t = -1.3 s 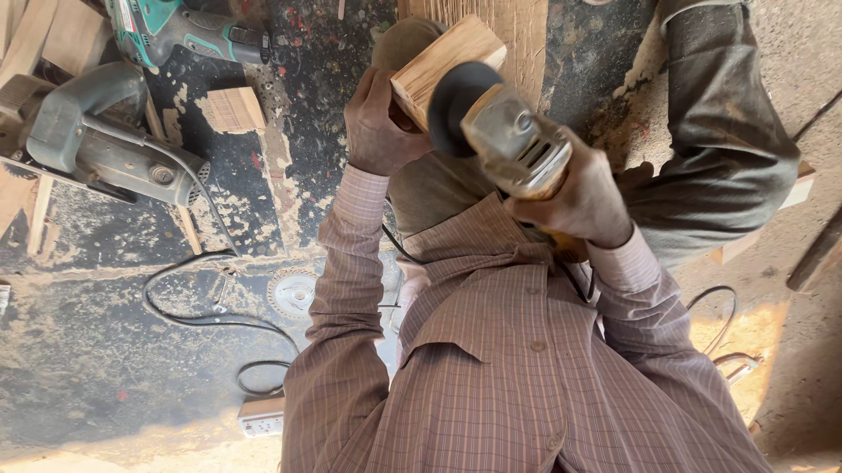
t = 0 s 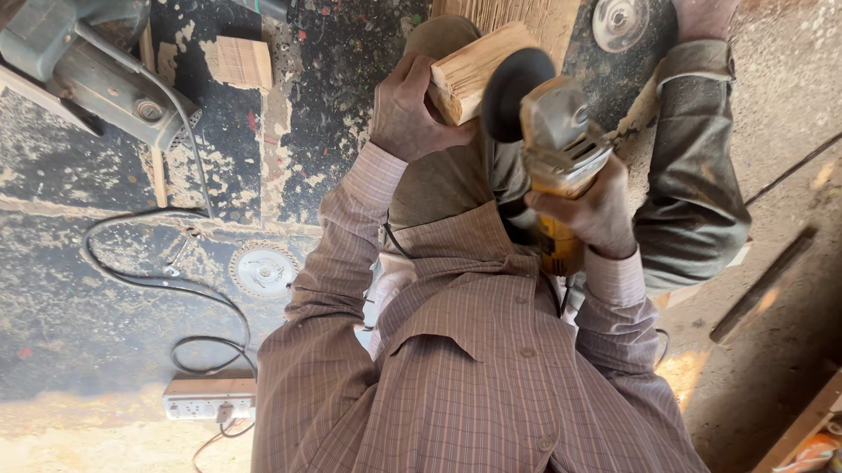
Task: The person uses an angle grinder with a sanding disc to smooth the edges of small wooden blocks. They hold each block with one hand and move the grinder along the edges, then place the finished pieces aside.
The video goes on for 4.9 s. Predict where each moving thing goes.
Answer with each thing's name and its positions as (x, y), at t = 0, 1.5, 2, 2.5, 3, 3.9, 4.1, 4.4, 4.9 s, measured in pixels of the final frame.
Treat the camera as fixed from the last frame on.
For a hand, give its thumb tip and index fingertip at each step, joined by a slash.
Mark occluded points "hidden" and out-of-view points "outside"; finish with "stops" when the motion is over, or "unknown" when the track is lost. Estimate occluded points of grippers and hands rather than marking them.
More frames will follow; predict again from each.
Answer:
yellow angle grinder: (562, 155) (582, 150) (577, 152) (579, 152) (581, 150) (538, 169) (580, 154) (543, 172) (539, 170)
left hand: (476, 118)/(439, 73) (474, 120)/(436, 77) (465, 120)/(432, 75) (458, 122)/(426, 76) (457, 123)/(424, 78) (460, 124)/(432, 77) (462, 122)/(433, 74) (462, 125)/(435, 75) (471, 125)/(437, 76)
right hand: (527, 196)/(533, 175) (548, 184)/(563, 132) (539, 176)/(570, 129) (535, 177)/(571, 124) (541, 174)/(565, 136) (526, 209)/(557, 141) (549, 190)/(573, 132) (526, 204)/(547, 154) (526, 204)/(543, 154)

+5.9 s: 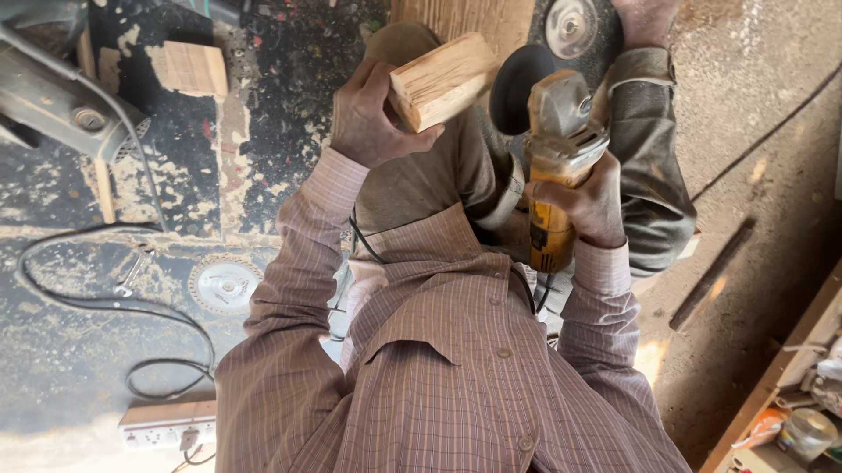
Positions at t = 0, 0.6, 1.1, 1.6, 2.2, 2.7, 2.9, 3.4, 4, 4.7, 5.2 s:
chamfered wooden block: (442, 81) (441, 78) (442, 72) (435, 75) (427, 79) (431, 80) (428, 79) (428, 83) (428, 84) (504, 63) (517, 148)
yellow angle grinder: (560, 155) (527, 160) (489, 178) (506, 167) (525, 160) (530, 158) (523, 157) (549, 151) (567, 149) (589, 203) (584, 224)
left hand: (435, 125)/(400, 82) (434, 127)/(399, 77) (438, 120)/(393, 83) (428, 122)/(397, 78) (428, 128)/(396, 79) (430, 127)/(398, 77) (434, 128)/(397, 76) (425, 125)/(392, 81) (422, 128)/(390, 81) (471, 123)/(445, 66) (483, 173)/(473, 186)
right hand: (532, 191)/(543, 148) (505, 204)/(518, 141) (477, 208)/(497, 138) (488, 202)/(506, 149) (501, 188)/(527, 130) (504, 194)/(524, 142) (493, 193)/(511, 142) (516, 180)/(537, 130) (538, 178)/(555, 139) (558, 229)/(584, 187) (552, 246)/(577, 210)

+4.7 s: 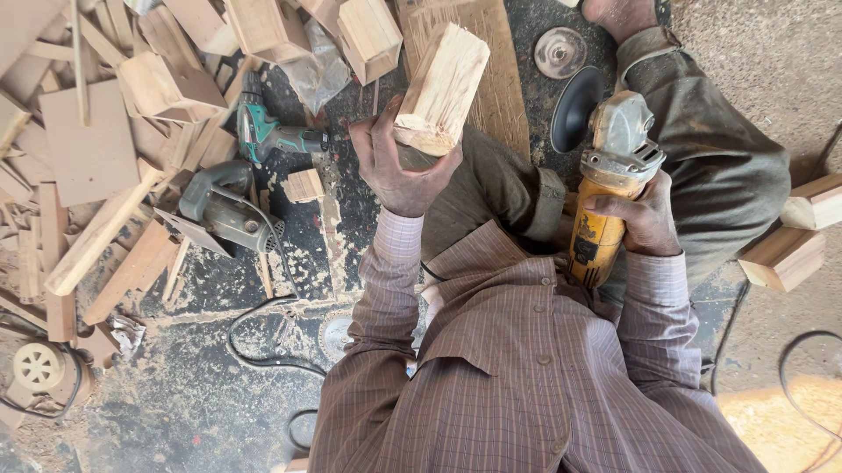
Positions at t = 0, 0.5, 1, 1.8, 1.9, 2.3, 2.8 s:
chamfered wooden block: (442, 88) (460, 132) (445, 136) (470, 156) (472, 157) (469, 156) (475, 155)
yellow angle grinder: (610, 173) (617, 196) (622, 207) (619, 219) (604, 220) (580, 220) (573, 223)
left hand: (448, 138)/(395, 103) (461, 166)/(420, 161) (460, 188)/(403, 142) (470, 203)/(425, 150) (472, 205)/(428, 149) (472, 202)/(426, 148) (479, 202)/(436, 146)
right hand: (588, 207)/(600, 162) (594, 227)/(605, 186) (595, 238)/(609, 197) (587, 259)/(600, 218) (575, 265)/(586, 228) (563, 268)/(573, 212) (560, 273)/(574, 211)

